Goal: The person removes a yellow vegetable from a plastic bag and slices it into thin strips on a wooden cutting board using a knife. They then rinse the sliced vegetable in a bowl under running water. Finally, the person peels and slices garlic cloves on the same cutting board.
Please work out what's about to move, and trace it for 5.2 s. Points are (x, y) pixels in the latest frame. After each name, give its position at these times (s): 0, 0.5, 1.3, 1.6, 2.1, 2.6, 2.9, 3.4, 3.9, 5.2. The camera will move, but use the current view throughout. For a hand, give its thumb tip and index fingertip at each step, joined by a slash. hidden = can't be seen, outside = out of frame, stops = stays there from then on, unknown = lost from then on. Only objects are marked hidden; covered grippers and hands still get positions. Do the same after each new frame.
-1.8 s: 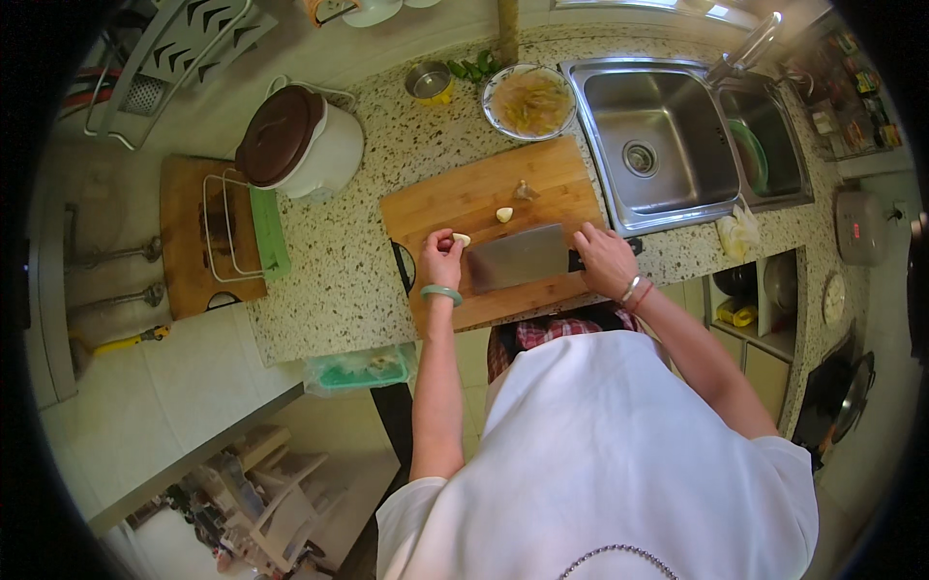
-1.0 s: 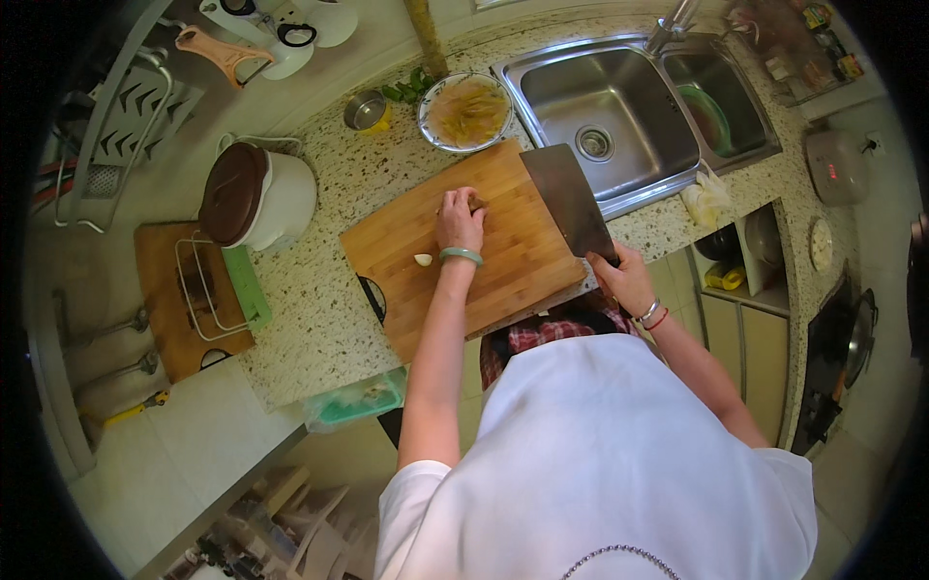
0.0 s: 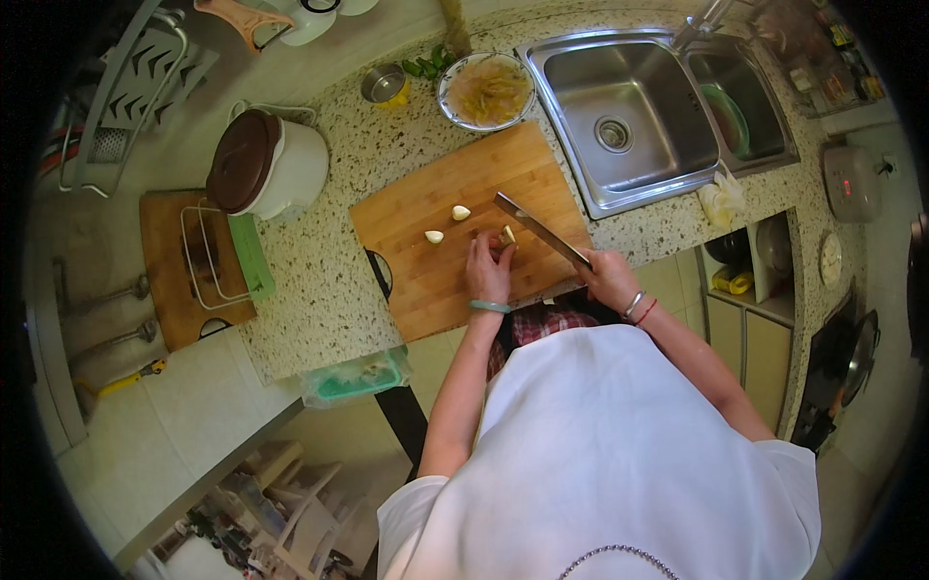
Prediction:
steel cleaver with black handle: (543, 232) (550, 241) (539, 253) (535, 247) (542, 253) (528, 247) (524, 243) (532, 230) (533, 250) (529, 244)
piece of ginger: (502, 238) (523, 233) (516, 241) (516, 241) (518, 242) (516, 243) (516, 247) (522, 234) (518, 247) (517, 245)
left hand: (510, 245)/(498, 237) (526, 241)/(520, 243) (522, 245)/(517, 247) stops
right hand: (576, 265)/(571, 256) (586, 275)/(581, 264) (588, 293)/(587, 289) (583, 289)/(582, 283) (587, 294)/(587, 290) (575, 290)/(575, 283) (569, 286)/(568, 276) (572, 268)/(571, 261) (578, 291)/(578, 286) (575, 286)/(572, 278)

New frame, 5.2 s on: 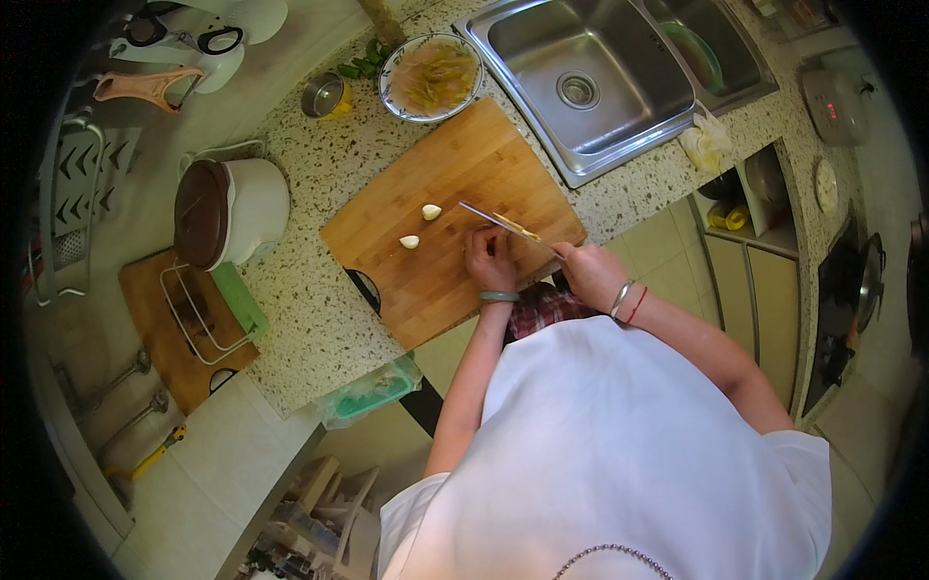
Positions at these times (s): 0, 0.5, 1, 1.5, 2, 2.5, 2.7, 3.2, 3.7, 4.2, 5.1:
steel cleaver with black handle: (509, 228) (492, 216) (508, 224) (503, 226) (497, 210) (509, 227) (507, 227) (488, 219) (500, 222) (536, 243) (559, 208)
piece of ginger: (498, 231) (498, 229) (499, 229) (496, 230) (499, 225) (500, 228) (500, 230) (497, 231) (461, 230) (461, 224) (460, 215)
left hand: (501, 231)/(497, 235) (504, 230)/(499, 235) (502, 231)/(498, 233) (501, 233)/(497, 236) (503, 231)/(499, 234) (502, 231)/(498, 234) (501, 232)/(497, 235) (502, 233)/(498, 236) (471, 226)/(462, 222) (511, 225)/(502, 214) (511, 214)/(507, 201)
right hand: (566, 262)/(562, 254) (545, 244)/(541, 238) (559, 256)/(554, 245) (556, 259)/(554, 252) (544, 242)/(539, 234) (561, 257)/(555, 246) (561, 259)/(556, 249) (546, 246)/(545, 242) (558, 246)/(549, 228) (582, 243)/(565, 226) (595, 242)/(598, 243)

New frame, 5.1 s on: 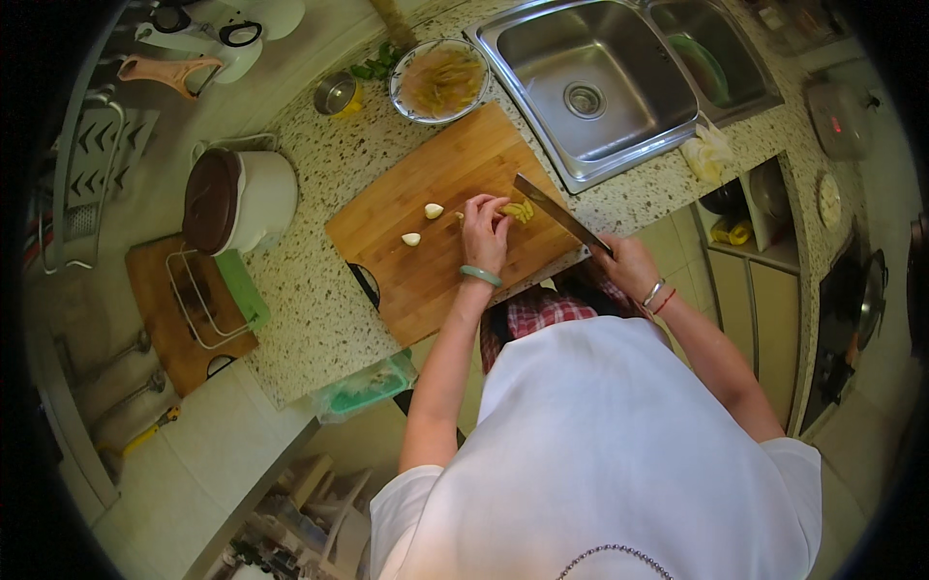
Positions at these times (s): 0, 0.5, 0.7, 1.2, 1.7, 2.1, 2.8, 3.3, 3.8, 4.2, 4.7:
steel cleaver with black handle: (559, 213) (537, 225) (537, 229) (532, 235) (527, 241) (514, 239) (518, 242) (507, 236) (520, 237) (519, 241) (508, 238)
piece of ginger: (462, 216) (461, 230) (483, 230) (498, 229) (495, 234) stops
left hand: (511, 218)/(508, 205) (471, 227)/(461, 220) (492, 232)/(483, 225) (504, 235)/(497, 241) (502, 238)/(496, 242) stops
right hand: (593, 248)/(597, 249) (579, 254)/(577, 248) (573, 257)/(575, 257) (573, 265)/(573, 260) (576, 274)/(577, 267) (562, 266)/(562, 259) (568, 267)/(568, 260) (559, 264)/(557, 256) (567, 259)/(565, 250) (569, 268)/(567, 260) (557, 264)/(559, 260)

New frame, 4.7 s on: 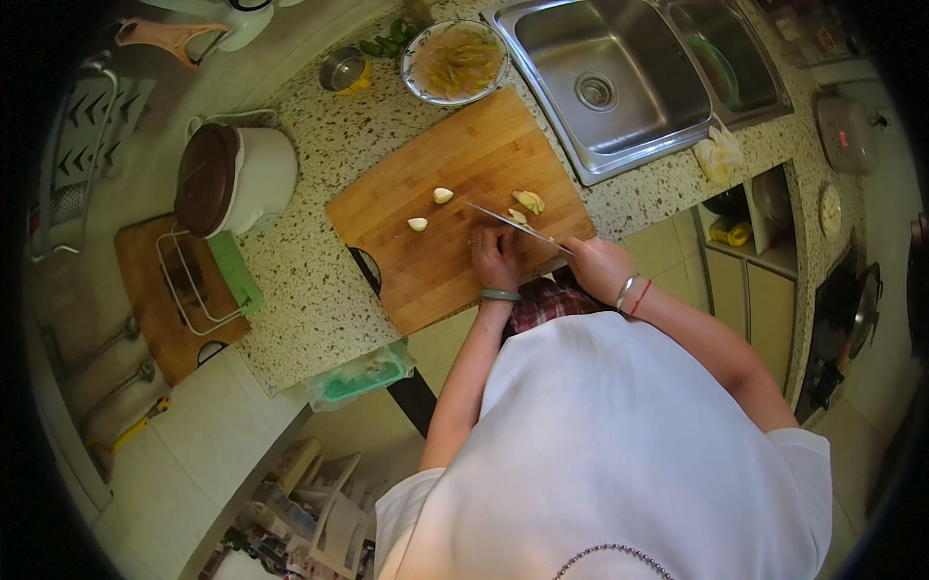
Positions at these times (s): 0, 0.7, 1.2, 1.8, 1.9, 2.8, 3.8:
steel cleaver with black handle: (518, 226) (531, 228) (527, 223) (534, 226) (535, 226) (548, 231) (564, 231)
left hand: (508, 230)/(506, 233) (509, 228)/(503, 231) (510, 229)/(504, 234) (508, 228)/(503, 231) (508, 228)/(502, 231) (506, 229)/(501, 231) (484, 224)/(482, 217)
right hand: (567, 256)/(568, 251) (579, 258)/(581, 256) (569, 254)/(574, 254) (577, 252)/(582, 254) (578, 254)/(584, 256) (585, 263)/(590, 266) (621, 249)/(608, 218)

